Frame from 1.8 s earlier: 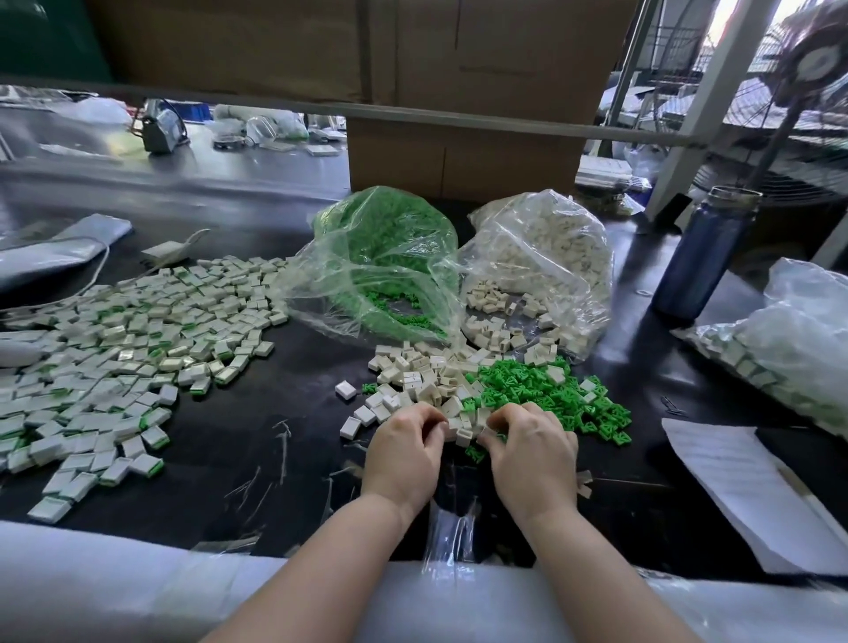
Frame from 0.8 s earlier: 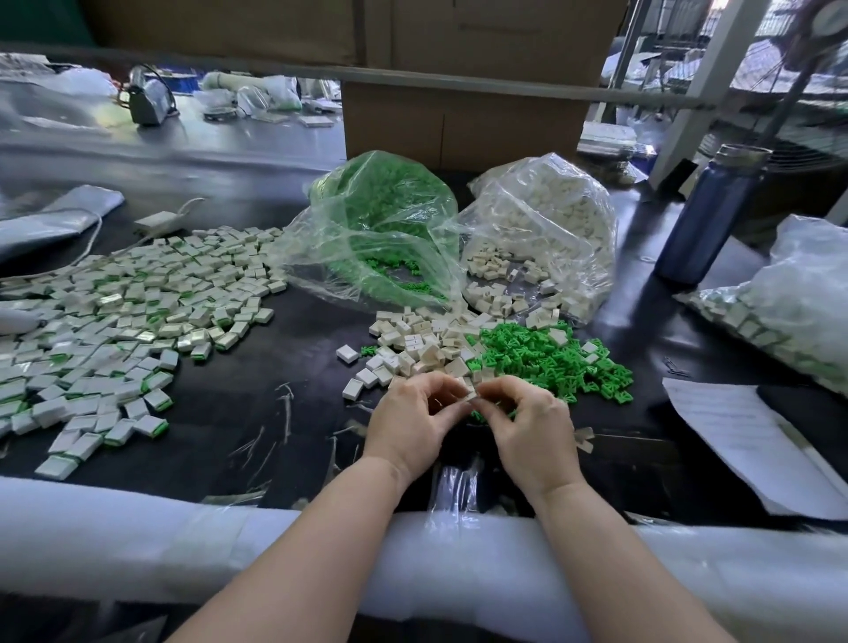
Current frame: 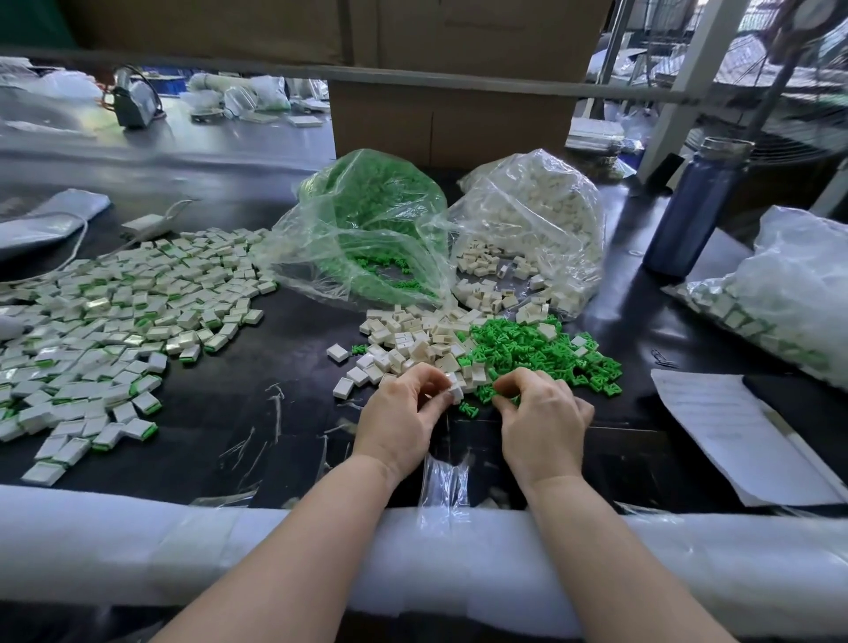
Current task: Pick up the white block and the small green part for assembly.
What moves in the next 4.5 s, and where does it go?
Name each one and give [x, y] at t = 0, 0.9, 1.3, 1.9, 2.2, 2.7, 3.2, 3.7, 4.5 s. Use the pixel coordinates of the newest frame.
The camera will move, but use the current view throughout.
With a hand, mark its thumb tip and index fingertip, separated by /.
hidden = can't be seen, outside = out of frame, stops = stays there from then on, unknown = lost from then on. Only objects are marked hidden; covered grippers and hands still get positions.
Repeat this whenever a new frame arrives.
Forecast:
small green part: hidden [489, 380] [478, 387] [475, 384] [477, 385] [481, 385] [476, 382] [474, 384] [473, 403]
left hand: [455, 389]/[453, 387] [460, 386]/[464, 380] [460, 389]/[463, 385] [465, 389]/[467, 386] [469, 391]/[470, 387] [462, 387]/[464, 385] [464, 388]/[459, 380] [462, 386]/[465, 382] [463, 397]/[474, 394]
right hand: [497, 388]/[495, 381] [491, 381]/[484, 369] [477, 384]/[476, 384] [481, 385]/[478, 379] [481, 384]/[476, 376] [484, 380]/[471, 370] [474, 385]/[470, 374] [478, 382]/[474, 372] [466, 398]/[473, 384]

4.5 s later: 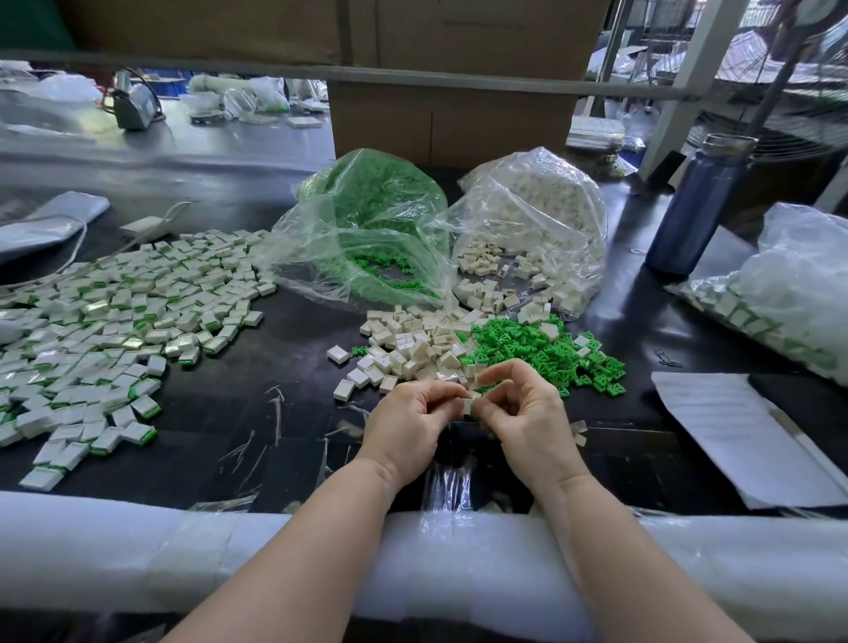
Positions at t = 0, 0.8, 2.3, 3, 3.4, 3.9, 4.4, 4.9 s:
left hand: [465, 399]/[476, 396] [465, 386]/[471, 386] [474, 398]/[479, 392] [478, 407]/[484, 398] [473, 409]/[485, 401] [483, 417]/[492, 412] [470, 395]/[476, 389] [471, 395]/[476, 388]
right hand: [468, 399]/[475, 386] [474, 389]/[471, 388] [461, 385]/[447, 395] [460, 393]/[448, 403] [460, 391]/[448, 402] [464, 394]/[454, 409] [476, 377]/[466, 376] [482, 377]/[483, 382]

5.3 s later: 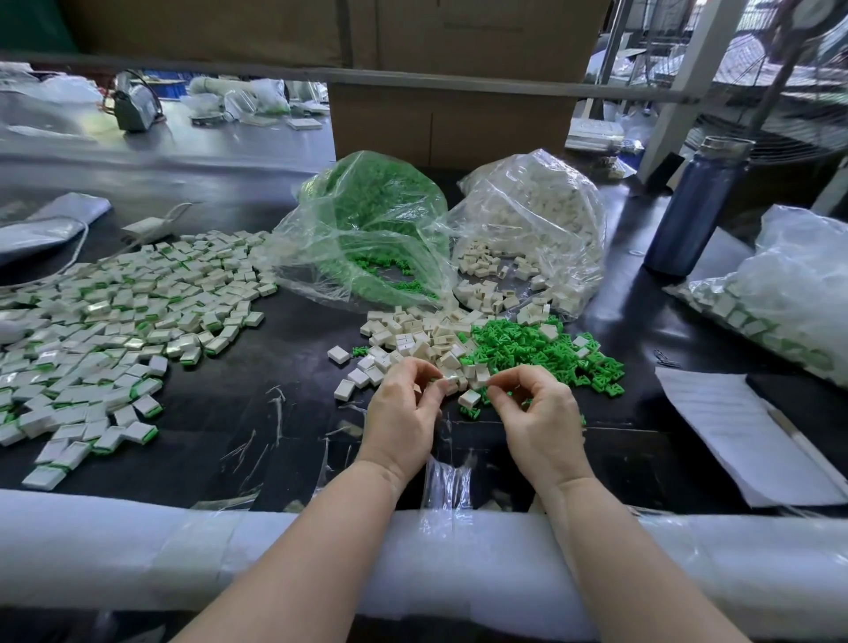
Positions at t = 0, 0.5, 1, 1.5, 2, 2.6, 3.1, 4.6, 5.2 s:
small green part: [472, 412] [472, 412] [470, 411] [473, 397] [479, 389] [474, 394] [474, 407] [476, 395] [473, 407]
left hand: [447, 375]/[445, 375] [442, 381]/[462, 379] [461, 400]/[460, 386] [461, 411]/[473, 389] [473, 409]/[466, 402] [464, 390]/[470, 387] [465, 401]/[478, 400] [470, 396]/[474, 392] [469, 397]/[471, 414]
right hand: [488, 385]/[485, 386] [466, 401]/[471, 377] [473, 393]/[470, 397] [480, 384]/[472, 390] [484, 383]/[478, 376] [475, 392]/[472, 386] [472, 407]/[480, 400] [475, 392]/[474, 389] [470, 399]/[473, 410]

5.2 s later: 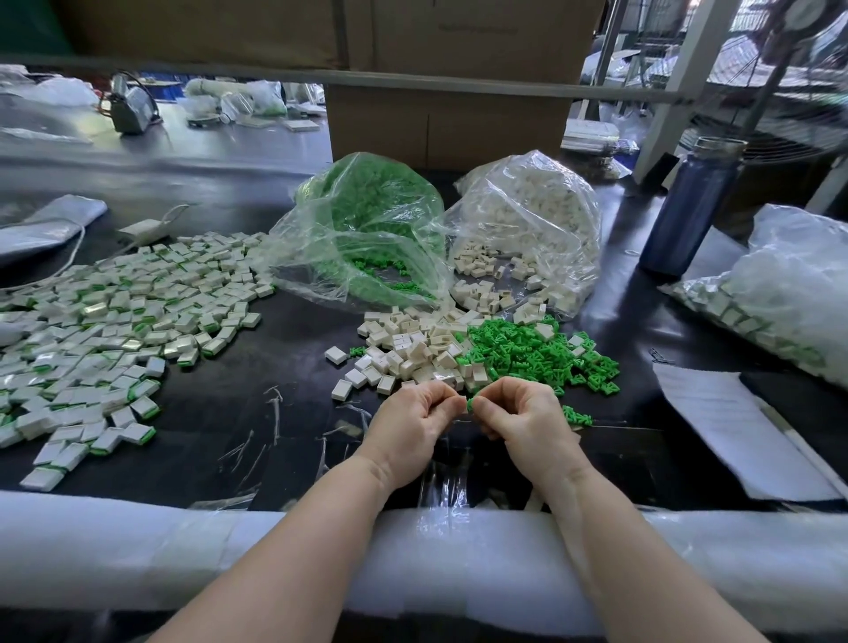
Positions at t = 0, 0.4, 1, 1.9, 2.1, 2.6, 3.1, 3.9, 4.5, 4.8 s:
white plastic block: [464, 406] [466, 391] [457, 396] hidden hidden hidden hidden hidden [462, 397] [414, 362]
small green part: [469, 406] [472, 389] [462, 393] hidden hidden hidden hidden hidden [466, 395] [414, 358]
left hand: [465, 396]/[468, 413] [472, 394]/[478, 403] [465, 398]/[467, 395] [472, 400]/[479, 387] [471, 402]/[478, 391] [469, 412]/[482, 400] [474, 417]/[484, 408] [472, 405]/[480, 400] [470, 399]/[469, 396] [412, 367]/[422, 341]
right hand: [466, 398]/[469, 408] [471, 387]/[473, 396] [461, 394]/[465, 399] [460, 392]/[451, 399] [460, 392]/[452, 400] [458, 397]/[447, 402] [459, 401]/[449, 405] [459, 390]/[446, 394] [470, 389]/[468, 394] [470, 393]/[471, 391]

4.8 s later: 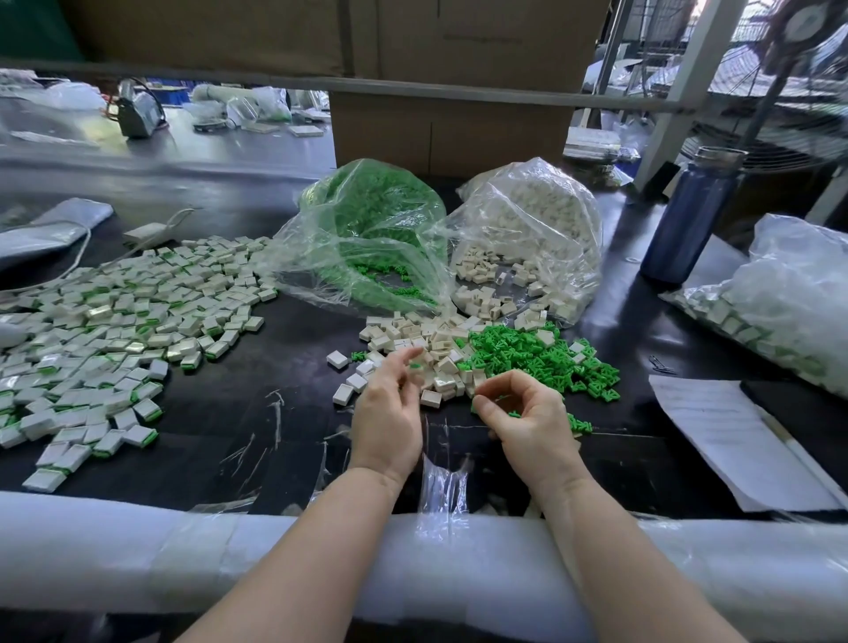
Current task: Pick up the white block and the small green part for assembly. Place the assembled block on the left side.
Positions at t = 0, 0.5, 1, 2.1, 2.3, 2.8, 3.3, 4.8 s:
white plastic block: [416, 367] hidden hidden [291, 389] stops
small green part: [416, 363] hidden hidden [302, 387] stops
white plastic block: [431, 399] [431, 399] [431, 399] [460, 397] [459, 400] [448, 402] [445, 397] [457, 424]
small green part: hidden hidden hidden [474, 405] [475, 405] [473, 393] [469, 394] [463, 424]
left hand: [413, 372]/[424, 346] [298, 370]/[305, 368] [331, 377]/[327, 385] [459, 399]/[464, 390] [459, 401]/[465, 396] [458, 409]/[458, 394] [452, 398]/[456, 386] [455, 416]/[465, 411]
right hand: [471, 399]/[472, 397] [483, 392]/[486, 395] [503, 393]/[498, 388] [476, 397]/[476, 388] [480, 389]/[480, 388] [470, 400]/[473, 384] [468, 396]/[467, 384] [461, 424]/[465, 408]

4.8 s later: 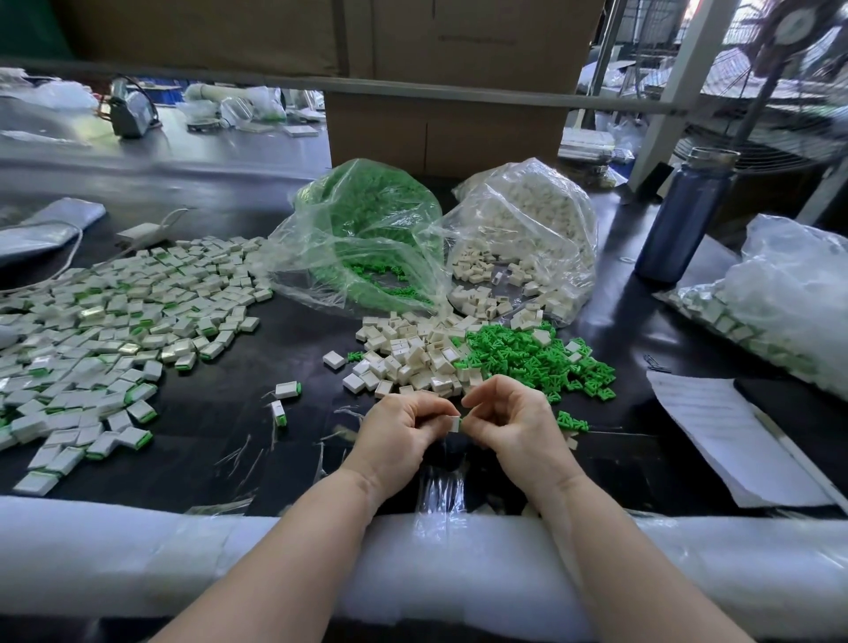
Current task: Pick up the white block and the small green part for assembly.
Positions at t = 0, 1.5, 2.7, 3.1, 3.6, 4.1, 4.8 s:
white plastic block: [453, 424] [454, 417] [447, 406] [445, 411] hidden hidden hidden
small green part: [460, 424] [459, 416] [453, 406] [450, 408] hidden hidden hidden
left hand: [451, 416]/[462, 411] [456, 416]/[460, 418] [448, 413]/[455, 403] [449, 414]/[456, 409] [467, 418]/[470, 408] [464, 428]/[474, 419] [467, 430]/[477, 418]
right hand: [457, 424]/[461, 408] [455, 411]/[460, 421] [453, 405]/[459, 409] [449, 408]/[454, 412] [445, 403]/[433, 411] [447, 410]/[438, 417] [450, 413]/[441, 422]

